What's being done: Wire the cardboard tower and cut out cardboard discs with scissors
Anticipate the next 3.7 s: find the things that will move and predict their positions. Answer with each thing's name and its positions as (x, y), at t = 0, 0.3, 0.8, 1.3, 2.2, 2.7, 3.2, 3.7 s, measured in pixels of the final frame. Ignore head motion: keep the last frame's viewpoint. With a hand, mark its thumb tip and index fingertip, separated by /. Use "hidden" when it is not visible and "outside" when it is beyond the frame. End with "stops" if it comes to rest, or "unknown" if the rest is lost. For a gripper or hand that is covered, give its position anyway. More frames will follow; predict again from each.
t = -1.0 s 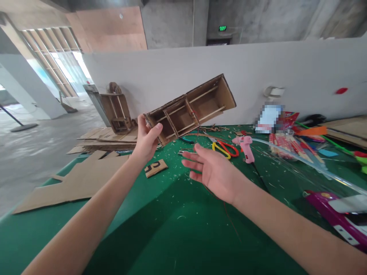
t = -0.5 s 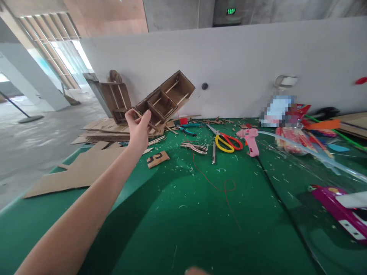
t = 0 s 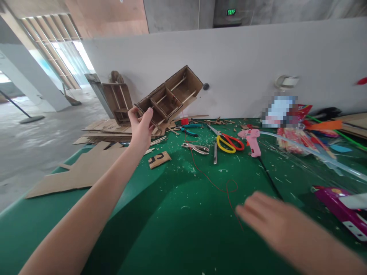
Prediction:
cardboard tower with wooden rods: (170, 99) (170, 91) (189, 97) (195, 107) (183, 143) (175, 139) (177, 143) (175, 145)
slim metal craft knife: (216, 152) (216, 152) (215, 144) (221, 129) (211, 139) (215, 151) (225, 153) (220, 151)
thin cardboard strip: (193, 102) (197, 108) (218, 117) (229, 119) (214, 127) (202, 134) (205, 143) (197, 150)
left hand: (151, 109)/(141, 110) (148, 106)/(142, 111) (160, 113)/(166, 111) (174, 127)/(176, 122) (170, 136)/(176, 134) (167, 147)/(171, 136) (161, 148)/(172, 142) (161, 149)/(173, 142)
right hand: (254, 219)/(239, 227) (247, 188)/(240, 167) (215, 154)/(220, 152) (211, 135)/(213, 133) (204, 147)/(202, 146) (221, 163)/(219, 162) (224, 155)/(234, 160) (218, 150)/(230, 157)

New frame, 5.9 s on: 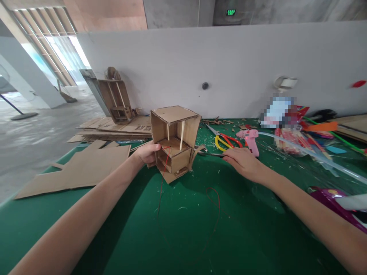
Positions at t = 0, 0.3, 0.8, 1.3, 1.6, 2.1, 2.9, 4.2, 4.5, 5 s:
cardboard tower with wooden rods: (174, 144) (174, 144) (173, 144) (173, 143) (173, 144) (172, 144) (171, 144) (169, 144) (171, 144) (183, 141)
slim metal craft knife: (219, 155) (213, 153) (210, 153) (206, 155) (205, 156) (203, 157) (200, 159) (194, 165) (195, 165) (203, 162)
thin cardboard strip: (196, 151) (195, 150) (195, 152) (194, 157) (201, 148) (197, 156) (190, 163) (188, 157) (190, 156) (200, 154)
left hand: (160, 147)/(173, 141) (160, 147)/(172, 141) (160, 147)/(172, 140) (159, 148)/(171, 142) (159, 148)/(170, 144) (159, 147)/(170, 144) (150, 138)/(165, 134) (138, 113)/(161, 100) (157, 132)/(165, 120) (173, 126)/(177, 118)
right hand: (223, 157)/(222, 162) (217, 154)/(215, 158) (215, 153)/(212, 157) (207, 155)/(212, 158) (207, 156)/(213, 160) (206, 156)/(209, 159) (203, 158)/(209, 160) (196, 166)/(204, 168) (197, 166)/(204, 168) (205, 163)/(211, 165)

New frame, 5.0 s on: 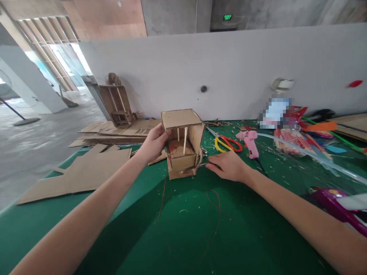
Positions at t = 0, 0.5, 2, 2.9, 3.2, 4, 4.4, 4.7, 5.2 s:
slim metal craft knife: (203, 164) (204, 165) (207, 168) (209, 169) (210, 169) (207, 169) (210, 167) (212, 169) (209, 168)
thin cardboard strip: (200, 157) (217, 158) (207, 171) (226, 183) (225, 181) (224, 183) (224, 183) (224, 184) (224, 191)
left hand: (172, 130)/(176, 122) (173, 129)/(176, 126) (173, 129)/(174, 132) (172, 130)/(174, 130) (172, 129)/(174, 130) (171, 130)/(173, 131) (172, 130)/(173, 130) (172, 129)/(172, 133) (174, 127)/(175, 124)
right hand: (205, 165)/(211, 167) (207, 166)/(209, 168) (209, 168)/(214, 170) (211, 170)/(219, 169) (213, 169)/(221, 168) (210, 171)/(219, 171) (214, 169)/(222, 170) (216, 170)/(224, 171) (212, 168)/(219, 171)

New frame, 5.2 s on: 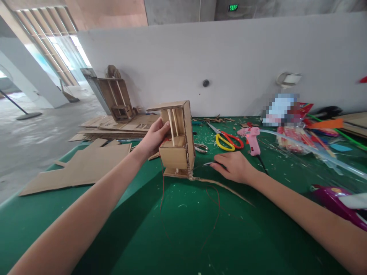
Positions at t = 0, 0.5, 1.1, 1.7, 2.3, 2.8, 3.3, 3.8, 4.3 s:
cardboard tower with wooden rods: (176, 140) (184, 139) (187, 139) (178, 136) (181, 138) (181, 138) (182, 131) (177, 126) (180, 127)
slim metal craft knife: (209, 163) (203, 168) (202, 172) (206, 168) (203, 168) (207, 170) (227, 157) stops
thin cardboard strip: (224, 186) (225, 191) (225, 195) stops
left hand: (174, 121)/(176, 119) (185, 120)/(186, 121) (188, 123)/(191, 124) (178, 121)/(179, 118) (180, 122)/(182, 125) (181, 121)/(181, 121) (175, 117)/(174, 112) (166, 118)/(166, 116) (167, 120)/(166, 118)
right hand: (212, 164)/(219, 167) (207, 167)/(215, 169) (206, 172)/(215, 174) (209, 169)/(217, 170) (206, 168)/(215, 169) (212, 167)/(221, 170) (200, 162)/(198, 161) (208, 152)/(206, 157) (211, 155)/(202, 152)

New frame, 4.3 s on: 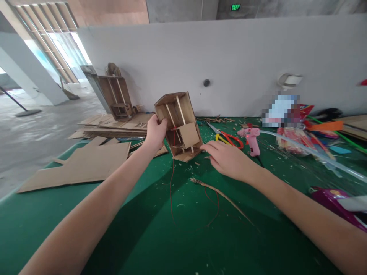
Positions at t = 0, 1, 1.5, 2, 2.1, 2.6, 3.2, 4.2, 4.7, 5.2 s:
cardboard tower with wooden rods: (179, 127) (183, 130) (187, 133) (188, 134) (188, 134) (177, 127) (183, 133) (183, 132) (182, 131) (188, 115)
thin red string: (171, 195) (171, 195) (171, 195) (171, 195) (171, 195) (171, 195) (171, 195) (167, 196) (177, 178) (187, 159)
left hand: (166, 119)/(166, 117) (171, 120)/(168, 121) (175, 125)/(174, 111) (180, 141)/(184, 117) (183, 142)/(187, 127) (173, 136)/(176, 118) (178, 144)/(180, 119) (181, 146)/(179, 124) (178, 145)/(178, 119) (184, 141)/(179, 104)
right hand: (211, 155)/(201, 152) (208, 183)/(209, 185) unknown

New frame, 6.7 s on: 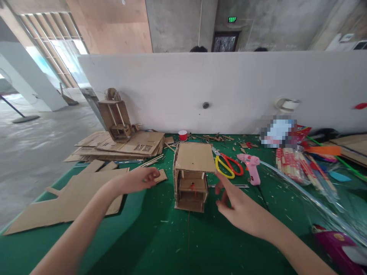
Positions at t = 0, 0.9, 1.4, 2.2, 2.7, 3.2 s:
long metal nail: hidden hidden (215, 190) (205, 140) (205, 141) (201, 141)
left hand: (154, 182)/(158, 177) (133, 164)/(132, 167) unknown
right hand: (219, 200)/(213, 171) (229, 215)/(219, 200) (209, 200)/(208, 206) (206, 140)/(204, 146) (204, 142)/(205, 150) (200, 146)/(204, 154)

